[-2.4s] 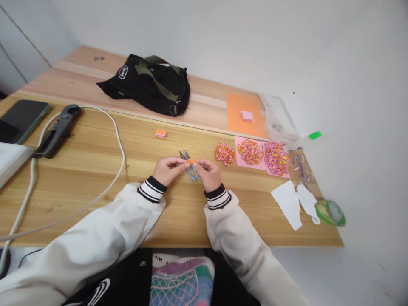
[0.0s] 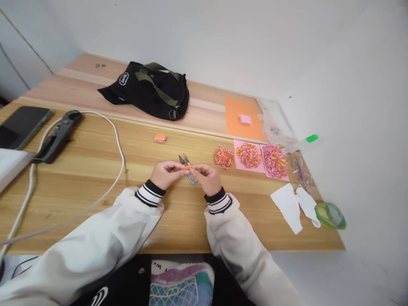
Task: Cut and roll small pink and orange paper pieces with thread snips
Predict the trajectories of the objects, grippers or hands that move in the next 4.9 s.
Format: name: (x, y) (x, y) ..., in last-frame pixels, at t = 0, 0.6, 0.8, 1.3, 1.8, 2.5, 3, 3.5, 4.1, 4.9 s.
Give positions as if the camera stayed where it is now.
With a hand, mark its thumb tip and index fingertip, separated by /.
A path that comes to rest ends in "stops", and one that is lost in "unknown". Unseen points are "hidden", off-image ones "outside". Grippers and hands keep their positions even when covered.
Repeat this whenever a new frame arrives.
small orange paper piece: (188, 168) (186, 167) (186, 167) (186, 169) (184, 170) (179, 173) (176, 173) (174, 174) (171, 179) (169, 178)
left hand: (191, 173)/(187, 170) (190, 171)/(184, 170) (190, 171)/(184, 170) (190, 172)/(184, 170) (192, 175)/(185, 170) (191, 179)/(184, 172) (189, 177)/(186, 173) (189, 178)/(190, 174) (187, 186)/(192, 178) (191, 187)/(195, 167)
right hand: (190, 169)/(189, 170) (191, 169)/(188, 170) (192, 169)/(187, 170) (192, 170)/(186, 171) (191, 171)/(181, 175) (193, 167)/(170, 179) (197, 169)/(167, 183) (192, 177)/(178, 201) (167, 214)/(165, 187) (170, 195)/(167, 172)

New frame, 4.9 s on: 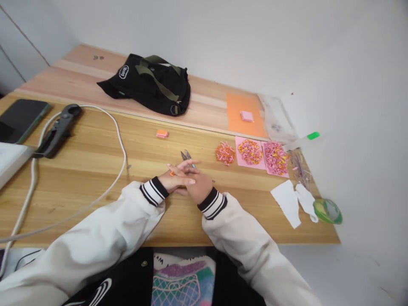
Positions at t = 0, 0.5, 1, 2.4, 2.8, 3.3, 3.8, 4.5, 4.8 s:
small orange paper piece: (171, 173) (175, 170) (156, 165) (159, 157) (185, 162) (185, 167) (187, 164) stops
left hand: (195, 183)/(198, 163) (197, 181)/(197, 160) (203, 183)/(202, 165) (155, 159)/(160, 158) (187, 167)/(186, 163) (190, 171)/(186, 168) (189, 168)/(188, 167) (189, 166)/(186, 166) (191, 169)/(187, 165)
right hand: (173, 191)/(170, 167) (177, 180)/(174, 161) (186, 176)/(188, 155) (164, 163)/(164, 165) (186, 162)/(185, 163) (188, 168)/(186, 169) stops

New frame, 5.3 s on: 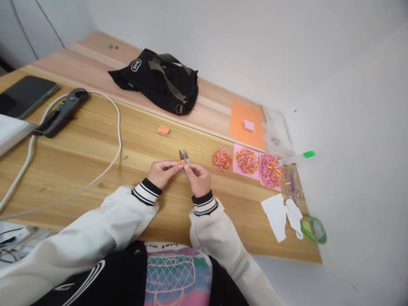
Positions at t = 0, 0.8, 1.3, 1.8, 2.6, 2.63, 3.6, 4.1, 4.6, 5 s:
small orange paper piece: (183, 163) (180, 162) (180, 163) (180, 166) (181, 171) (180, 171) (175, 176) (173, 174) (175, 176) (186, 175)
left hand: (185, 167)/(183, 165) (182, 163)/(181, 166) (184, 166)/(180, 167) (186, 169)/(180, 169) (185, 171)/(177, 171) (185, 171)/(177, 171) (182, 184)/(178, 181) (182, 181)/(176, 177) (188, 185)/(176, 179) (196, 185)/(180, 178)
right hand: (185, 166)/(183, 166) (198, 160)/(186, 168) (197, 160)/(185, 168) (194, 162)/(180, 167) (195, 165)/(180, 171) (195, 165)/(180, 172) (193, 174)/(174, 178) (190, 173)/(170, 175) (189, 174)/(168, 182) (188, 173)/(174, 176)

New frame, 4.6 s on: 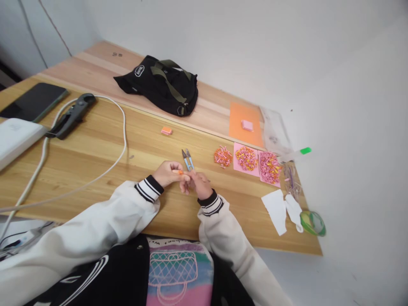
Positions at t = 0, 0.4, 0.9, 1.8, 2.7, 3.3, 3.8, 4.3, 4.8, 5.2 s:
small orange paper piece: (180, 172) (190, 171) hidden hidden hidden hidden hidden hidden hidden hidden
small orange paper piece: (167, 129) (167, 129) (167, 129) (167, 129) (170, 130) (169, 130) hidden hidden hidden (194, 161)
small pink paper piece: hidden hidden hidden hidden hidden hidden (169, 129) (170, 130) (191, 157) (194, 161)
left hand: (192, 180)/(181, 175) (199, 180)/(184, 174) (197, 176)/(190, 170) (167, 133)/(167, 133) (169, 131)/(167, 135) (167, 129)/(167, 133) (166, 127)/(165, 131) (172, 134)/(168, 132) (189, 157)/(186, 155) (189, 164)/(192, 167)
right hand: (193, 169)/(173, 178) (192, 169)/(179, 172) (226, 156)/(223, 152) (198, 166)/(196, 162) (197, 166)/(194, 165) (197, 167)/(194, 165) (197, 167)/(193, 165) (187, 169)/(193, 160) (195, 163)/(194, 160) (196, 162)/(191, 168)

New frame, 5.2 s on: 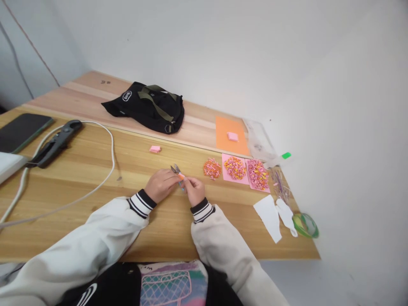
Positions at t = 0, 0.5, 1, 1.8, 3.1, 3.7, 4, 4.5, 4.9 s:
blue thread snips: (180, 178) (180, 178) hidden hidden (189, 172) (190, 173) (182, 183) (188, 174) (182, 177)
small orange paper piece: (182, 177) (160, 165) (139, 154) (146, 155) (176, 177) (178, 179) (177, 179) (176, 180) (170, 173)
small pink paper piece: (182, 177) (181, 158) (147, 145) (149, 146) (154, 148) stops
left hand: (178, 180)/(182, 182) (170, 175)/(173, 177) (136, 150)/(136, 153) (145, 151)/(142, 155) (176, 175)/(174, 176) (173, 171)/(170, 187) (175, 178)/(172, 188) (179, 182)/(175, 187) (172, 175)/(170, 179)
right hand: (185, 177)/(180, 183) (186, 162)/(184, 168) (157, 147)/(157, 152) (161, 150)/(159, 153) (183, 177)/(183, 179) (181, 177)/(182, 181) (176, 183)/(175, 184) (179, 179)/(181, 182) (186, 171)/(178, 184)

